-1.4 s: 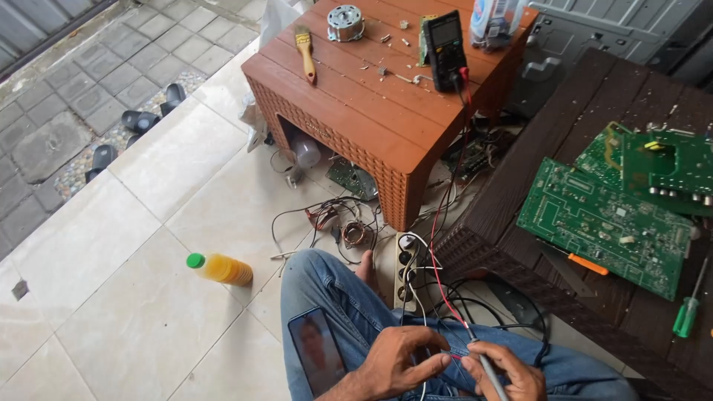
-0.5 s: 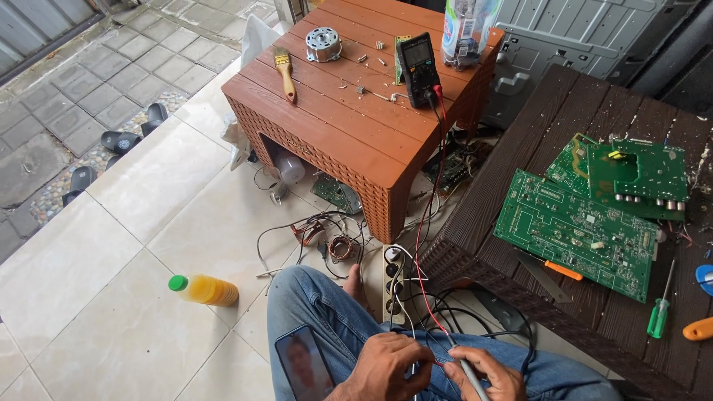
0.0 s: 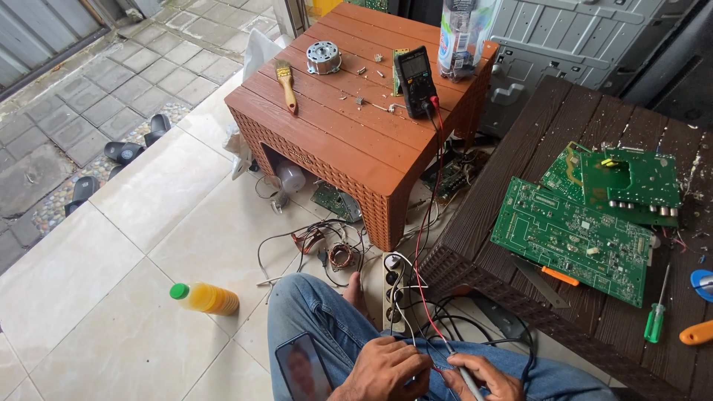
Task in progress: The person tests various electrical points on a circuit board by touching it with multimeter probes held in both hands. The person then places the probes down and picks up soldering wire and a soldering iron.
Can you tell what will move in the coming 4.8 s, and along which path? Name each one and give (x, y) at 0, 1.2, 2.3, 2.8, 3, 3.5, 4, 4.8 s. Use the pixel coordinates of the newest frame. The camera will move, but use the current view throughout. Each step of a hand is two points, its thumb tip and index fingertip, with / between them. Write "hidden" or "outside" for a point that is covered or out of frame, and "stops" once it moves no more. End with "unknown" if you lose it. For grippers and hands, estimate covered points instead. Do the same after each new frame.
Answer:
red multimeter probe: (436, 369) (454, 367) outside (445, 382) (447, 371) (452, 348) (496, 216) (523, 214)
grey multimeter probe: (467, 378) (489, 384) outside (484, 387) (488, 385) (500, 380) outside (657, 214)
left hand: (430, 362)/(428, 367) (459, 378)/(455, 369) outside outside (460, 398)/(457, 389) (462, 353)/(467, 356) (521, 231)/(521, 226) (547, 229)/(537, 228)
right hand: (444, 367)/(448, 357) (466, 366)/(481, 352) (456, 396)/(467, 382) (461, 380)/(467, 364) unknown

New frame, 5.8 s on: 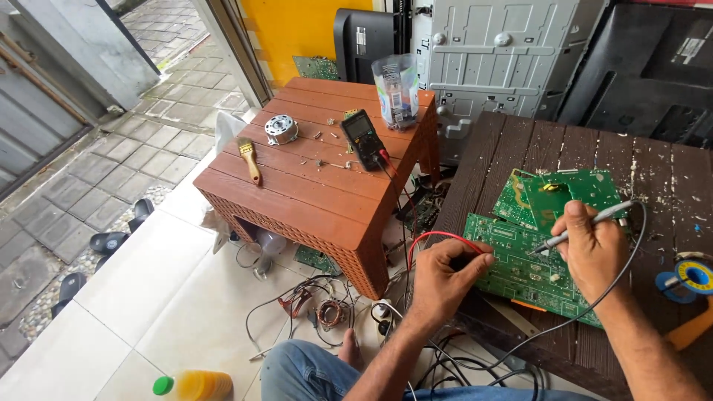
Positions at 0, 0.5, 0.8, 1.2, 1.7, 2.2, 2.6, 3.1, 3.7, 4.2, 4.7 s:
red multimeter probe: (474, 246) (472, 247) (474, 248) (473, 247) (474, 248) (478, 215) (487, 222) stops
left hand: (492, 255)/(489, 255) (492, 258)/(489, 259) (493, 257)/(489, 259) (493, 257)/(488, 261) (493, 258)/(487, 262) (497, 228)/(491, 233) (509, 238)/(508, 229) (506, 241)/(505, 236) stops

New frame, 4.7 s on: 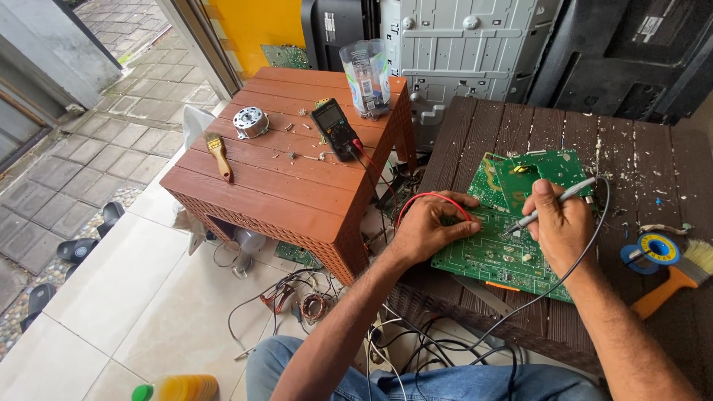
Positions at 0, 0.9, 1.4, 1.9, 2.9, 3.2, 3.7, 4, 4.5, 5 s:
red multimeter probe: (461, 211) (463, 209) (456, 202) (476, 196) (473, 195) (471, 195) (461, 190) (466, 200) (470, 206) (472, 205)
grey multimeter probe: (551, 204) (553, 205) (557, 206) (530, 220) (540, 226) (531, 227) (542, 223) (567, 199) (556, 195) (543, 198)
left hand: (479, 227)/(478, 223) (481, 225)/(475, 226) (475, 218)/(477, 213) (494, 209)/(493, 206) (491, 208)/(493, 202) (493, 209)/(484, 209) (480, 198)/(472, 205) (484, 211)/(476, 218) (488, 219)/(483, 223) (489, 219)/(484, 221)
right hand: (540, 181)/(527, 217) (541, 180)/(524, 214) (547, 183)/(531, 216) (496, 220)/(496, 195) (498, 213)/(501, 210) (497, 217)/(498, 211) (504, 212)/(505, 205) (532, 191)/(524, 195) (536, 186)/(524, 212) (521, 193)/(516, 216)

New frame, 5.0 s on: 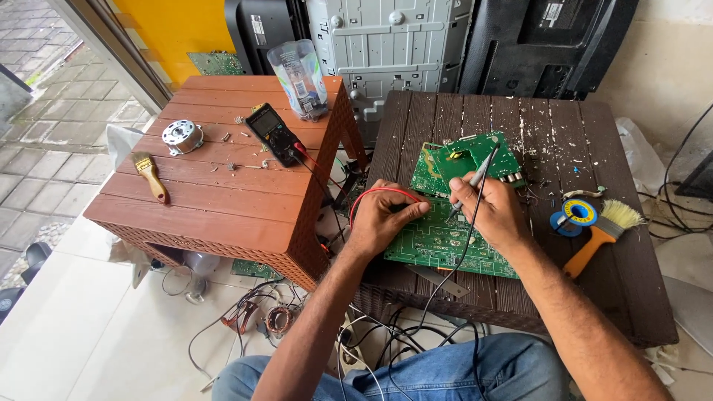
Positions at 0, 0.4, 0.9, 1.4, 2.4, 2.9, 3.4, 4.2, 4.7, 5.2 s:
red multimeter probe: (412, 196) (413, 197) (413, 199) (409, 197) (330, 263) (367, 398) outside outside (364, 393) (333, 324)
grey multimeter probe: (475, 180) (474, 180) (475, 180) (473, 181) (496, 186) (479, 301) outside outside outside (529, 285)
left hand: (429, 207)/(425, 210) (427, 209)/(422, 214) (429, 212)/(422, 215) (427, 211)/(420, 214) (347, 267)/(357, 261) (375, 370)/(381, 367) outside outside (369, 394)/(381, 388) (358, 325)/(361, 318)
right hand: (454, 179)/(454, 201) (454, 178)/(454, 201) (454, 180)/(454, 204) (455, 182)/(454, 206) (472, 193)/(463, 204) unknown

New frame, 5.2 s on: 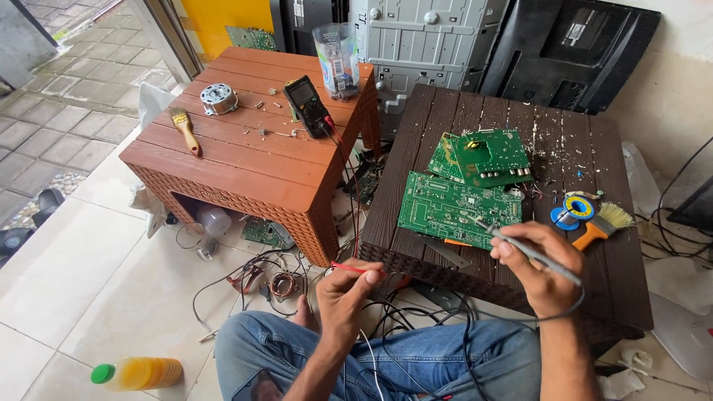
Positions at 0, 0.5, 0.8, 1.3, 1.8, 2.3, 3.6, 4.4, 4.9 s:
red multimeter probe: (353, 270) (381, 220) (385, 219) (387, 221) (390, 221) (384, 221) stops
grey multimeter probe: (533, 253) (471, 206) stops
left hand: (376, 273)/(379, 268) (406, 225)/(399, 223) (409, 225)/(405, 221) (409, 224)/(407, 221) (411, 223)/(410, 218) (407, 223)/(407, 220) (407, 225)/(407, 224) (406, 225)/(406, 225) (401, 222)/(404, 226)
right hand: (502, 245)/(503, 233) (444, 210)/(443, 211) (449, 210)/(445, 210) (447, 217)/(447, 218) (449, 218)/(448, 218) (450, 217)/(449, 219) stops

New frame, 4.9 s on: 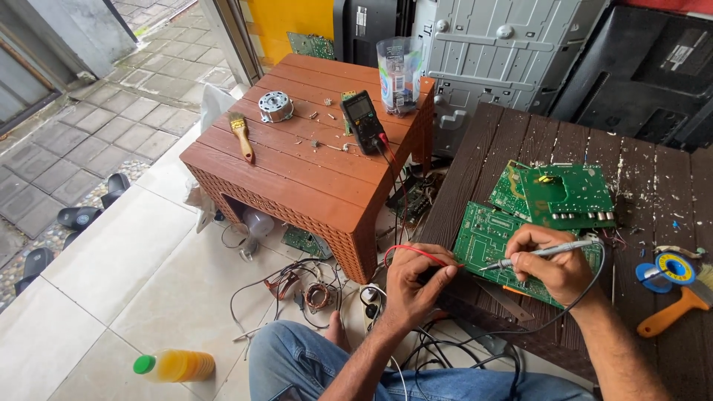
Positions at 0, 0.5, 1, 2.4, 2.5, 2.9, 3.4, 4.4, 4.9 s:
red multimeter probe: (435, 258) (434, 258) (435, 257) outside outside outside outside (432, 374) (437, 252)
grey multimeter probe: (539, 253) (539, 254) (543, 251) (524, 400) outside outside outside outside hidden
left hand: (456, 263)/(457, 267) (455, 263)/(457, 267) (457, 264)/(457, 268) outside outside outside outside (446, 377)/(456, 374) (457, 255)/(463, 250)

